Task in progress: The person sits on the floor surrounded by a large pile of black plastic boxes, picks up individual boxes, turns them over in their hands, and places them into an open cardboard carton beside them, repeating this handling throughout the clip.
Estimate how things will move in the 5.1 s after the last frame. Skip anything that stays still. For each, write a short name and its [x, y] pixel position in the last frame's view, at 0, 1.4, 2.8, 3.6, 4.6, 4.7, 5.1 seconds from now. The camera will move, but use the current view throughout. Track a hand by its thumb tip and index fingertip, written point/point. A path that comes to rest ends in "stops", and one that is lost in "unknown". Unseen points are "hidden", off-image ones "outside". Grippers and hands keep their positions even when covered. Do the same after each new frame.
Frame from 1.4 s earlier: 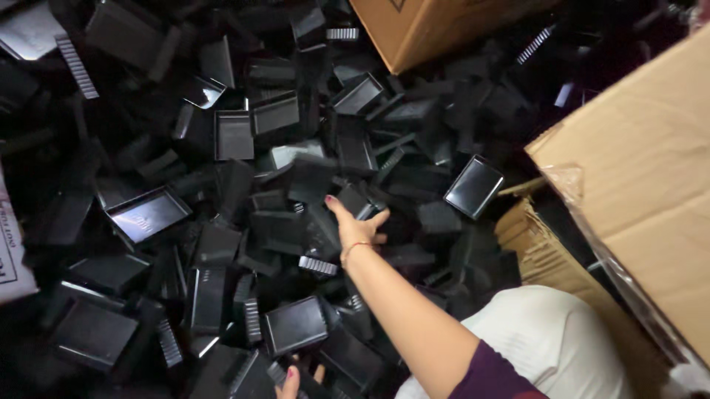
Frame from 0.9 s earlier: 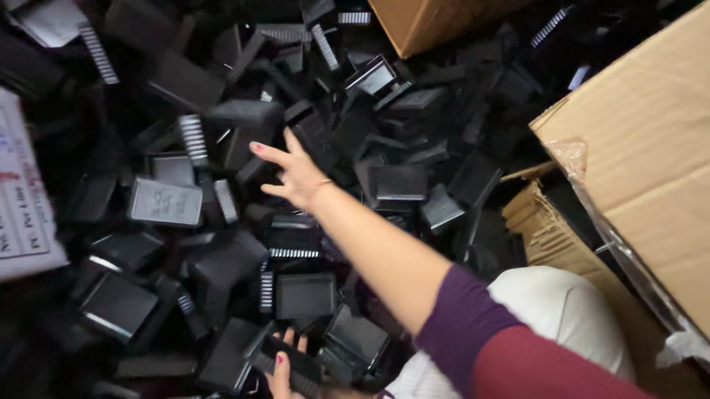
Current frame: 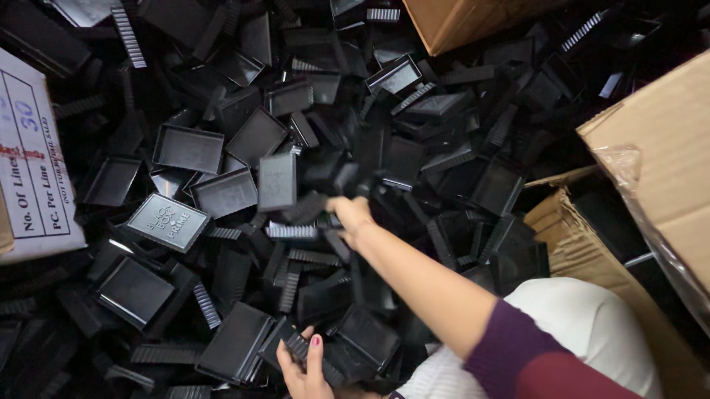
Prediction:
black plastic box half with ribbed edge: [297, 350] [315, 347] [329, 343] [371, 370] outside outside [344, 398]
black plastic box lid: hidden hidden hidden [395, 353] [373, 382] [364, 386] outside
left hand: [314, 339]/[292, 330] [342, 341]/[297, 326] [357, 344]/[308, 326] [374, 371]/[351, 319] outside/[330, 345] outside/[323, 351] [323, 388]/[294, 385]
right hand: [325, 204]/[339, 193] [370, 170]/[351, 139] [353, 203]/[343, 187] [403, 350]/[388, 303] outside/[373, 379] outside/[374, 384] outside/[354, 385]

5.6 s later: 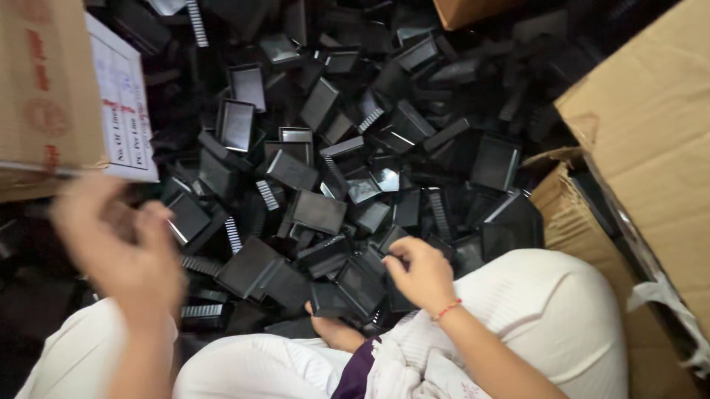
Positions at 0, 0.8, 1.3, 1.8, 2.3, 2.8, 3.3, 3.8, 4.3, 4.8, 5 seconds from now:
black plastic box half with ribbed edge: [394, 244] [314, 315] [309, 310] [343, 302] [358, 302] [367, 312] [367, 309] [361, 316] [353, 311] [348, 309] [342, 324]
black plastic box lid: hidden hidden hidden hidden hidden hidden [385, 104] [372, 297] [362, 302] [351, 305] [345, 329]
left hand: [152, 208]/[126, 192] [302, 300]/[297, 288] [288, 303]/[287, 288] [330, 282]/[322, 277] [364, 289]/[341, 276] [371, 297]/[352, 284] [364, 293]/[359, 278] [356, 309]/[359, 280] [359, 312]/[348, 283] [335, 303]/[334, 290] [320, 302]/[326, 311]
right hand: [383, 266]/[392, 248] [347, 336]/[345, 290] [349, 274]/[339, 255] [433, 177]/[421, 160] [390, 217]/[391, 214] [378, 231]/[379, 230] [385, 127]/[394, 115] [376, 322]/[370, 274] [368, 320]/[353, 288] [361, 335]/[355, 298] [354, 338]/[351, 324]

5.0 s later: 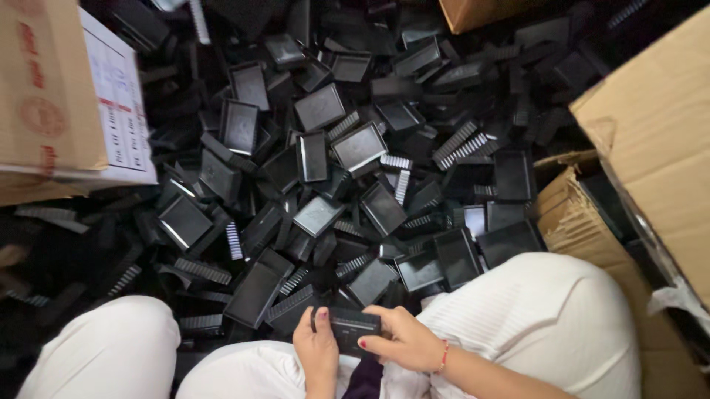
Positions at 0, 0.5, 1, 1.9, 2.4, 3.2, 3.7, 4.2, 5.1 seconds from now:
black plastic box half with ribbed edge: [346, 329] outside hidden hidden hidden hidden hidden hidden hidden
black plastic box lid: [349, 334] outside hidden hidden hidden hidden hidden hidden hidden
black plastic box half with ribbed edge: hidden [404, 274] [392, 298] [272, 319] [298, 301] [305, 301] [315, 295] [312, 298] [333, 301]
left hand: [323, 306]/[329, 316] outside [330, 309]/[351, 304] [280, 312]/[251, 302] [289, 289]/[295, 284] [297, 291]/[304, 284] [312, 284]/[309, 278] [308, 288]/[305, 279] [337, 292]/[317, 285]
right hand: [361, 344]/[356, 329] [392, 284]/[398, 261] [396, 293]/[399, 287] [310, 312]/[284, 285] [393, 210]/[384, 158] [358, 307]/[345, 297] [413, 182]/[402, 169] [367, 316]/[361, 295] [350, 290]/[361, 275]

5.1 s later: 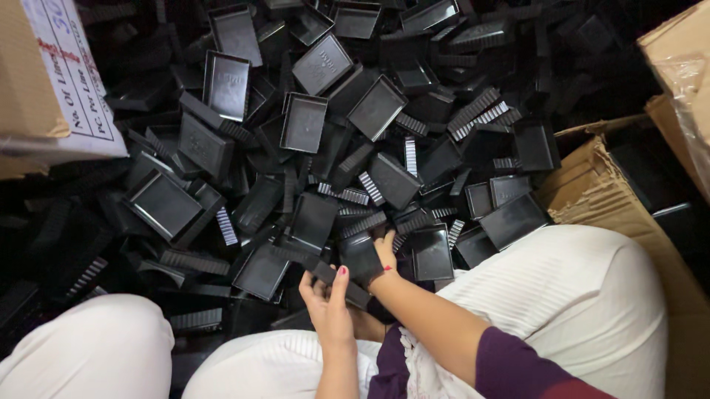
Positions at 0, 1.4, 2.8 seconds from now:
black plastic box half with ribbed edge: [335, 282] [320, 275] [344, 278]
left hand: [341, 272]/[315, 265] [318, 265]/[303, 258] [342, 269]/[324, 263]
right hand: [348, 268]/[357, 252] [366, 307]/[353, 293] [418, 109]/[437, 93]

